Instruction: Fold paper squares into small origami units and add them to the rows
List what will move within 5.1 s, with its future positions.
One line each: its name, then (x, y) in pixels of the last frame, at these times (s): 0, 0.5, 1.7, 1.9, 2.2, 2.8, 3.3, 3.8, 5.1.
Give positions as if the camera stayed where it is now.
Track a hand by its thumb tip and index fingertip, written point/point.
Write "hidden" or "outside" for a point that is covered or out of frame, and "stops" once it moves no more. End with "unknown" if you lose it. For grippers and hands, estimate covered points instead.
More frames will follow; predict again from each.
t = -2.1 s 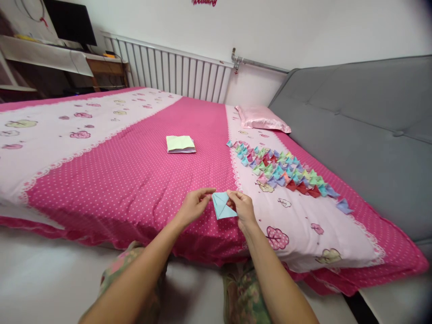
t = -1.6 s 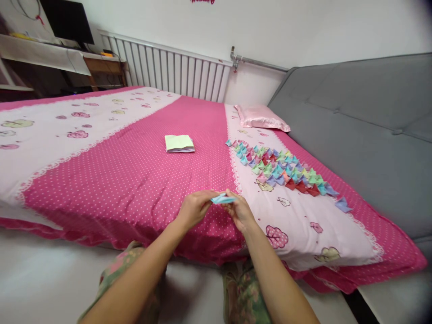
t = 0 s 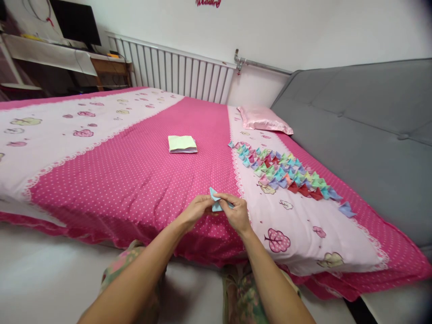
light blue origami paper: (216, 201) (217, 203) (222, 214) (221, 208) (212, 204) (214, 206) (215, 207) (214, 203) (215, 199)
left hand: (221, 199)/(223, 205) (214, 201)/(221, 204) (223, 213)/(221, 223) (221, 203)/(219, 211) (216, 195)/(212, 203) (216, 201)/(216, 204) (216, 202)/(215, 206) (212, 197)/(214, 200) (212, 192)/(213, 196)
right hand: (221, 199)/(215, 193) (222, 201)/(215, 198) (222, 198)/(222, 200) (226, 193)/(226, 195) (224, 196)/(224, 190) (219, 202)/(221, 195) (222, 197)/(221, 200) (227, 191)/(221, 190) (218, 201)/(217, 194)

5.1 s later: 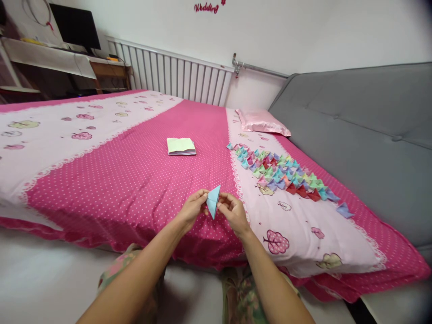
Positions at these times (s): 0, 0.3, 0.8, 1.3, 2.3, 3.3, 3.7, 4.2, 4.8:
light blue origami paper: (213, 201) (217, 207) (220, 206) (219, 206) (216, 199) (220, 205) (221, 205) (216, 213) (213, 203)
left hand: (211, 194)/(212, 198) (218, 199)/(220, 204) (218, 199)/(221, 201) (223, 211)/(227, 197) (220, 200)/(221, 197) (225, 212)/(224, 214) (226, 213)/(223, 215) (220, 207)/(217, 214) (216, 199)/(214, 205)
right hand: (217, 203)/(215, 196) (218, 205)/(216, 195) (219, 202)/(216, 200) (222, 203)/(215, 197) (213, 205)/(220, 185) (224, 195)/(224, 200) (223, 195)/(224, 201) (216, 201)/(216, 203) (215, 203)/(217, 202)

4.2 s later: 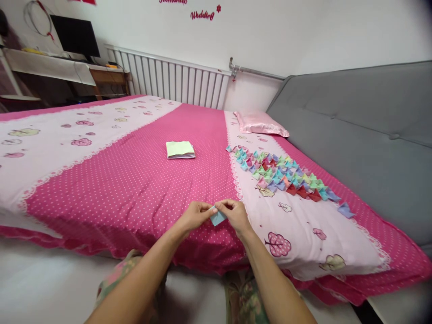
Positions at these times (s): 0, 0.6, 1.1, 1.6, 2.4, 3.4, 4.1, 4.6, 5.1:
light blue origami paper: (217, 217) (213, 207) (213, 208) (211, 207) (206, 211) (207, 213) (208, 212) (207, 211) (214, 205)
left hand: (220, 210)/(218, 217) (216, 202)/(214, 209) (213, 199)/(213, 201) (211, 198)/(210, 202) (209, 200)/(206, 206) (210, 202)/(207, 207) (210, 201)/(207, 207) (210, 200)/(207, 207) (213, 204)/(213, 202)
right hand: (216, 204)/(216, 206) (216, 207)/(217, 205) (211, 209)/(211, 207) (208, 211)/(208, 207) (210, 226)/(205, 210) (209, 225)/(205, 210) (211, 223)/(203, 212) (207, 223)/(205, 210) (218, 211)/(211, 206)

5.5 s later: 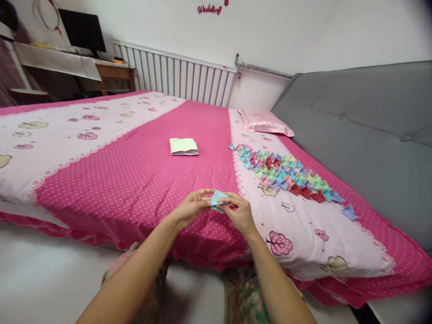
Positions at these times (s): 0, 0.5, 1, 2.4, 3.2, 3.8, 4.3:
light blue origami paper: (219, 200) (220, 201) (220, 200) (217, 206) (217, 202) (215, 210) (218, 197)
left hand: (216, 202)/(217, 192) (218, 209)/(220, 194) (220, 200)/(223, 196) (216, 198)/(215, 207) (222, 202)/(222, 203) (216, 208)/(211, 216) (218, 204)/(215, 205)
right hand: (219, 204)/(217, 202) (219, 201)/(219, 203) (221, 199)/(225, 198) (223, 198)/(225, 196) (225, 195)/(225, 197) (219, 203)/(218, 200) (226, 196)/(229, 195)

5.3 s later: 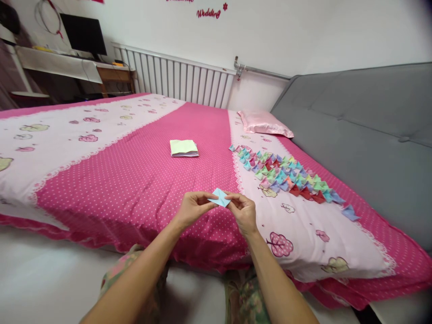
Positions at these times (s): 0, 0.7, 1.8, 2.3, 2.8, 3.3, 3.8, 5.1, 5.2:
light blue origami paper: (220, 198) (219, 196) (219, 200) (221, 207) (222, 203) stops
left hand: (219, 205)/(219, 199) (219, 199)/(215, 201) (219, 204)/(219, 206) (221, 207)/(221, 205) (222, 205)/(222, 196) (224, 206)/(227, 197) stops

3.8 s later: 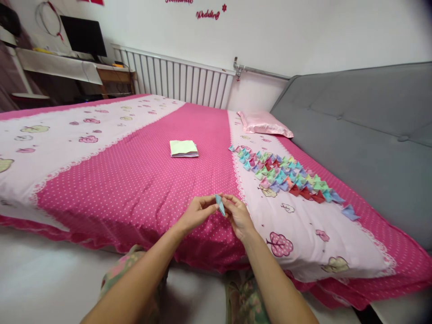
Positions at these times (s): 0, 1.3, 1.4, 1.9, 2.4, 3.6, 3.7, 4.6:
left hand: (222, 206)/(228, 199) (226, 206)/(228, 198) (224, 204)/(227, 197) (218, 202)/(220, 198) (219, 206)/(220, 190) (222, 210)/(218, 212) (222, 210)/(218, 215) (222, 208)/(220, 208)

